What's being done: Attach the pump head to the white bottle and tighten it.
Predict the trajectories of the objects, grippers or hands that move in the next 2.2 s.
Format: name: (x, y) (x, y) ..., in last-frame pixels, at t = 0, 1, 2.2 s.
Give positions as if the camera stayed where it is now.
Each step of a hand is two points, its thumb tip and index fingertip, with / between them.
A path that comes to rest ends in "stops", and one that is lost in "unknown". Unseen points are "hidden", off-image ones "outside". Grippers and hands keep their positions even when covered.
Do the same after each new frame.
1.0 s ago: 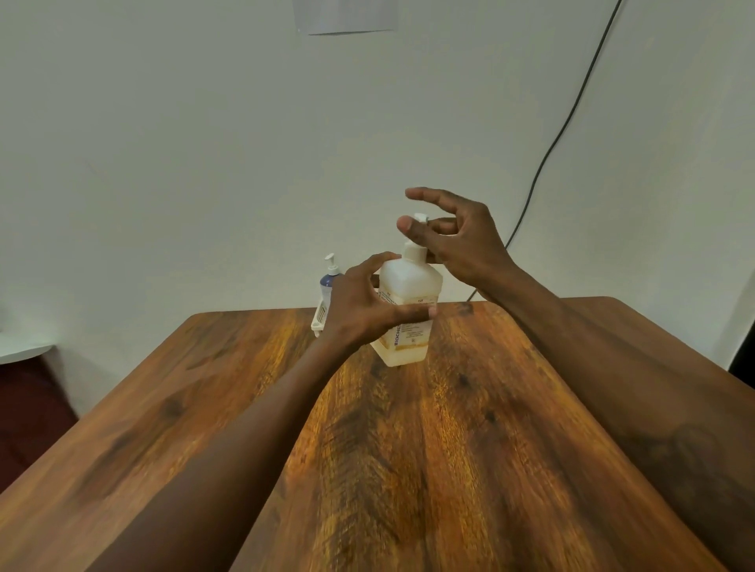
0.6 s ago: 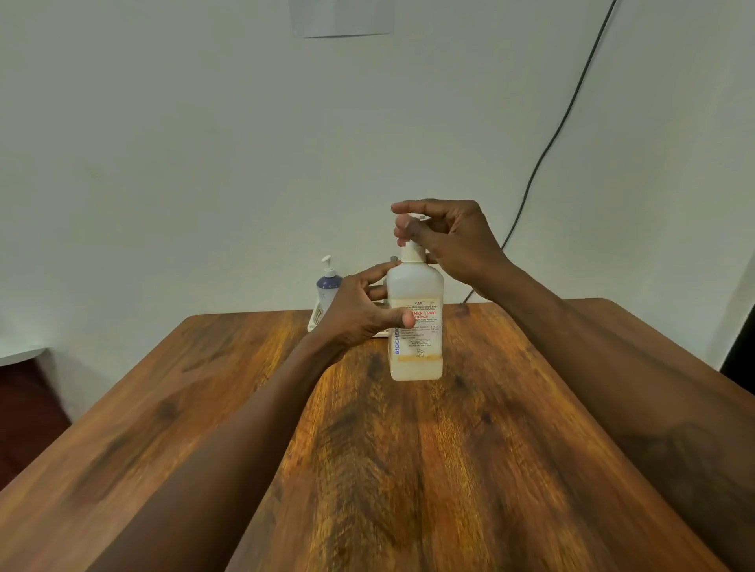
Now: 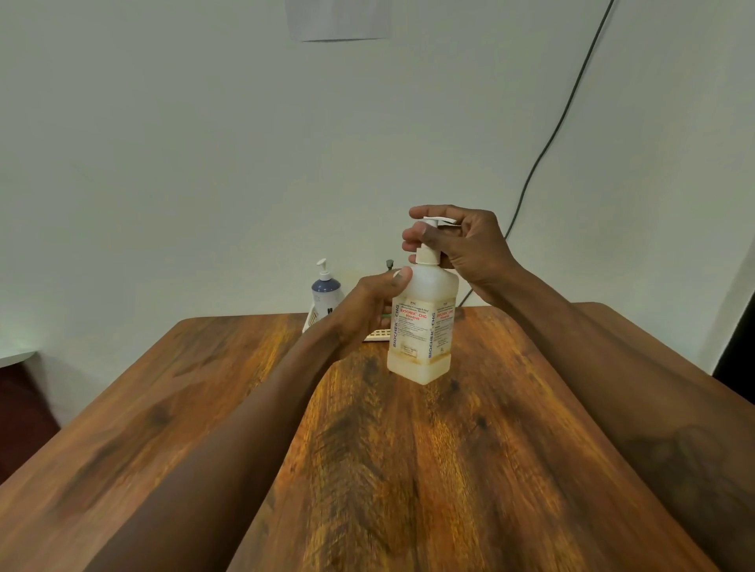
white pump bottle: (423, 311) (448, 304) (479, 281)
left hand: (407, 271)/(422, 277) (455, 284)/(430, 268) (484, 274)/(465, 265)
right hand: (417, 230)/(415, 218) (450, 234)/(446, 218) (477, 250)/(481, 248)

